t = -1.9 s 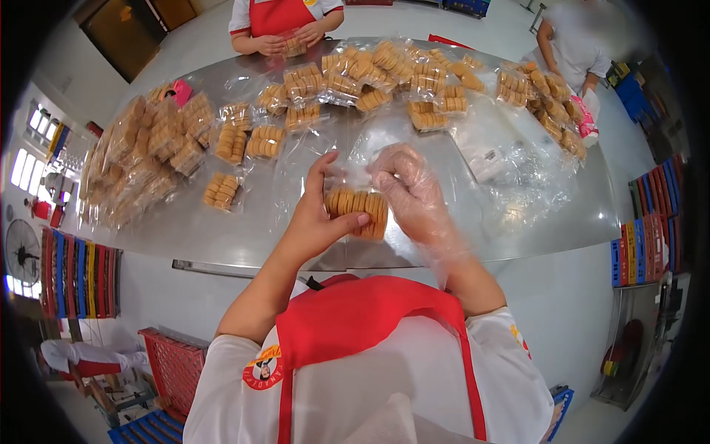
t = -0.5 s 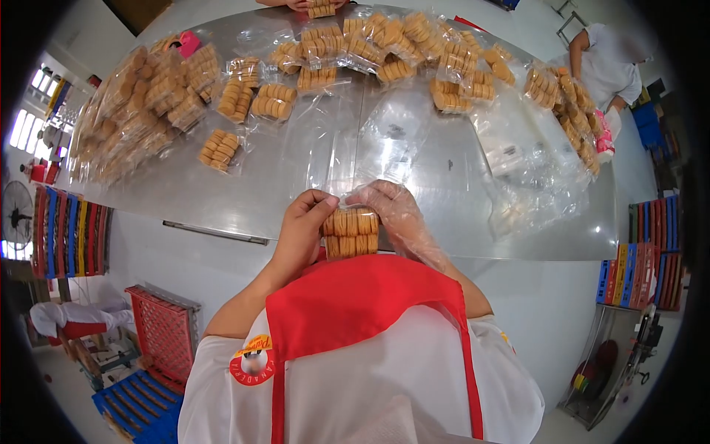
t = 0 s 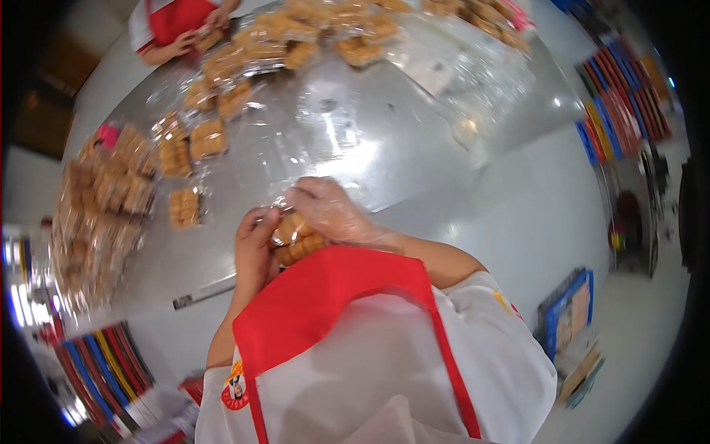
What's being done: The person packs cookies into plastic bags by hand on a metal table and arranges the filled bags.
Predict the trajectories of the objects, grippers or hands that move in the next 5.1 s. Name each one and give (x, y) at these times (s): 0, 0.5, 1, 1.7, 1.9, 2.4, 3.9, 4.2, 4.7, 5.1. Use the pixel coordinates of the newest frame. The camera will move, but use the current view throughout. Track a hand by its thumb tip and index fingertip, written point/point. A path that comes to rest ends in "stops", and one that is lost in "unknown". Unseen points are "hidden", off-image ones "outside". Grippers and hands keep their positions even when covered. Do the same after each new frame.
clear pack of round cookies: (297, 238) (295, 249) (314, 248) (296, 239) (290, 245) (288, 251) (342, 204) (358, 188) (387, 182) (387, 189)
left hand: (272, 211)/(274, 212) (273, 214)/(279, 212) (295, 211)/(299, 217) (279, 213)/(278, 224) (269, 226)/(267, 232) (262, 241)/(277, 237) (274, 224)/(283, 212) (274, 224)/(292, 214) (275, 211)/(295, 195) (280, 205)/(294, 171)
right hand: (291, 195)/(294, 204) (301, 210)/(300, 217) (321, 208)/(322, 226) (301, 204)/(299, 211) (296, 212)/(296, 216) (294, 222)/(289, 228) (358, 205)/(343, 163) (375, 199)/(358, 143) (400, 200)/(401, 133) (398, 208)/(399, 139)

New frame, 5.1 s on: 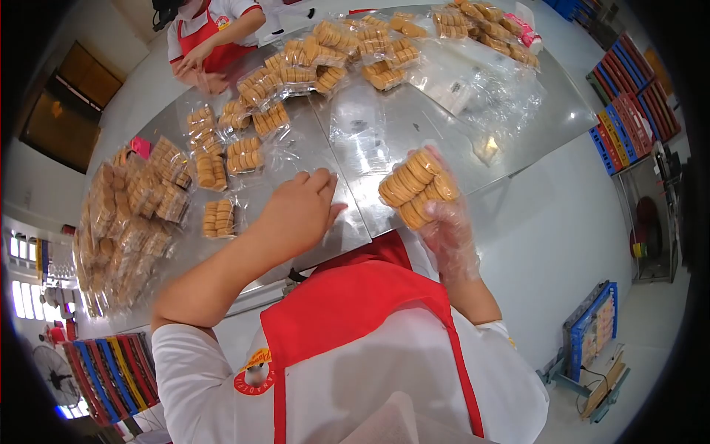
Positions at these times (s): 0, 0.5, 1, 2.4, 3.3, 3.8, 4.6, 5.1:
clear pack of round cookies: (418, 189) (357, 188) (331, 128) (298, 176) (294, 164) stops
clear pack of round cookies: (244, 155) (244, 155) (244, 155) (244, 155) (241, 150) (242, 158) (293, 235) (244, 175)
long clear plastic bag: (316, 178) (325, 189) (344, 163) (317, 196) (307, 181) stops
left hand: (319, 209)/(333, 178) (310, 194)/(334, 141) (392, 272)/(421, 250) (332, 226)/(338, 231) (256, 148)/(239, 138) (218, 153)/(228, 146) (246, 213)/(249, 203) (229, 153)/(213, 142)
right hand: (429, 203)/(426, 148) (350, 213)/(351, 156) (333, 130)/(333, 104) (287, 184)/(271, 171) (434, 219)/(422, 213) (417, 189)/(412, 173) (289, 206)/(295, 185) (398, 196)/(399, 185)

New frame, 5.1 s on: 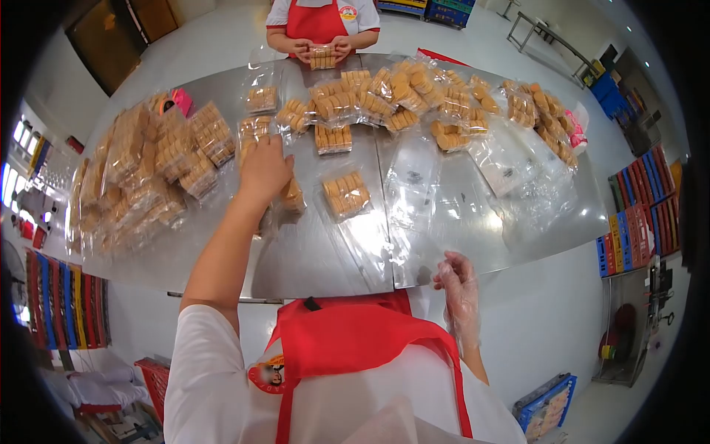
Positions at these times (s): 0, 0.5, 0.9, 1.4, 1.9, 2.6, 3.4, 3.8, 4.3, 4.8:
clear pack of round cookies: (294, 114) (300, 109) (301, 107) (299, 106) (292, 114) (283, 126) stops
clear pack of round cookies: hidden hidden hidden hidden hidden (428, 97) (409, 145) (320, 242) (337, 292) (339, 305)
left hand: (288, 157)/(274, 137) (304, 132)/(292, 111) (294, 125)/(292, 120) (286, 111)/(284, 110) (317, 139)/(314, 126) (302, 265)/(299, 265) (325, 245)/(317, 222) (320, 247)/(310, 220) (322, 283)/(319, 259) (317, 273)/(316, 271)
right hand: (447, 267)/(446, 255) (459, 264)/(459, 256) (454, 256)/(452, 248) (450, 257)/(449, 249) (452, 203)/(455, 195) (413, 101)/(428, 86) (445, 143)/(409, 128) (355, 251)/(347, 241) (352, 257)/(343, 256) (369, 260)/(353, 267)

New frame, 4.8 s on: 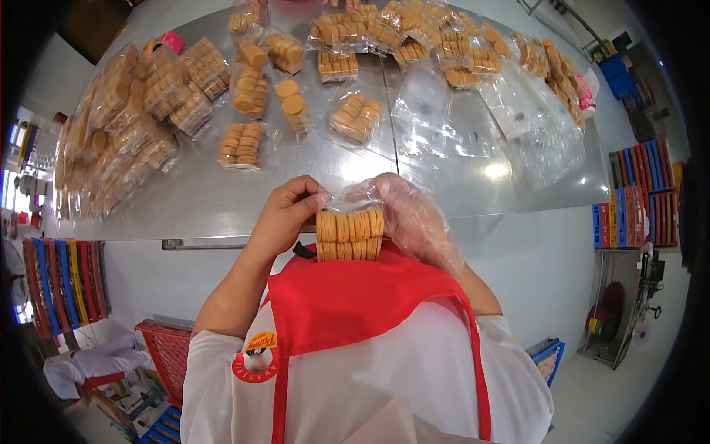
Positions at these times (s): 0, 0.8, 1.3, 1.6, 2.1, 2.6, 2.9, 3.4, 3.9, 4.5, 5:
clear pack of round cookies: (349, 234) (347, 236) (346, 240) (345, 237) (345, 244) (344, 251) (346, 253) (350, 243) (359, 214) (454, 219) (478, 236)
left hand: (324, 198)/(323, 196) (322, 199)/(316, 201) (332, 204)/(331, 206) (321, 200)/(324, 203) (321, 211)/(316, 219) (312, 229)/(324, 225) (313, 233)/(315, 243) (352, 269)/(340, 225) (364, 225)/(351, 204) (435, 202)/(421, 233) (463, 164)/(463, 158)
right hand: (385, 181)/(366, 189) (362, 191)/(357, 199) (351, 201)/(349, 212) (355, 197)/(351, 210) (359, 208)/(358, 214) (360, 215)/(349, 222) (361, 228)/(354, 234) (364, 236)/(355, 231) (410, 207)/(366, 178) (504, 215)/(476, 182) (499, 244)/(490, 218)

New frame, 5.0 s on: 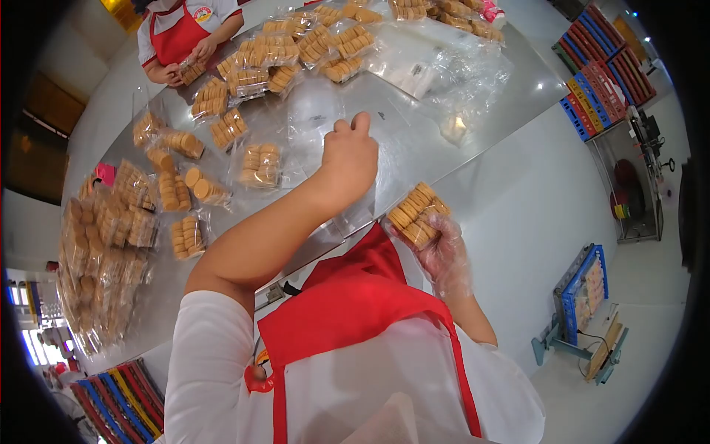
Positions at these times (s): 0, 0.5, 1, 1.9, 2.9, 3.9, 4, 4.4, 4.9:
clear pack of round cookies: (419, 215) (398, 185) (377, 168) (298, 188) (254, 157) stops
clear pack of round cookies: (355, 41) (355, 41) (355, 41) (355, 41) (355, 41) (355, 41) (355, 41) (348, 42) (359, 59)
long clear plastic bag: (333, 139) (317, 149) (323, 153) (316, 204) (261, 198) (272, 178) stops
left hand: (361, 158)/(360, 152) (311, 168)/(309, 162) (312, 177)/(325, 139) (375, 261)/(380, 221) (285, 228)/(273, 201) (249, 197)/(250, 181) (249, 196)/(249, 180) (249, 196)/(251, 181) (254, 200)/(248, 183)
right hand: (433, 217)/(418, 193) (408, 194)/(394, 160) (375, 195)/(389, 135) (309, 185)/(306, 180) (280, 223)/(283, 221) (376, 122)/(379, 132) (369, 68)/(378, 66) (353, 34)/(358, 42) (372, 51)/(380, 55)

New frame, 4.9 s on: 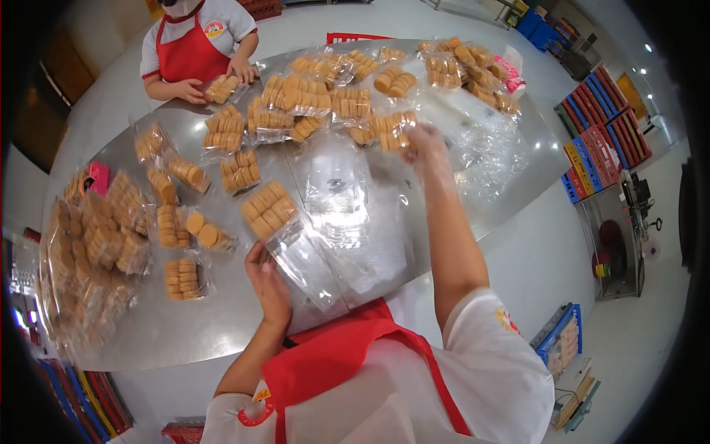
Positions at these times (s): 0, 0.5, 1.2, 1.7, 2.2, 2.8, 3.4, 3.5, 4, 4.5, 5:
clear pack of round cookies: (394, 130) (303, 321) (297, 364) (286, 334) (293, 350) (306, 360) (311, 363) (315, 363) (325, 373) (322, 375) (318, 370)
left hand: (266, 265)/(259, 242) (296, 306)/(276, 268) (269, 327)/(276, 334) (268, 338)/(273, 332) (281, 338)/(271, 336) (296, 334)/(299, 330) (290, 328)/(294, 335) (291, 332)/(289, 340) (304, 343)/(297, 351) (291, 345)/(298, 347) (312, 376)/(303, 351)
right hand: (409, 125)/(414, 127) (317, 303)/(309, 265) (303, 330)/(302, 335) (310, 334)/(305, 326) (311, 327)/(316, 327) (308, 320)/(312, 329) (316, 328)/(315, 335) (320, 327)/(321, 335) (326, 339)/(331, 339) (327, 336)/(318, 336) (326, 363)/(321, 346)

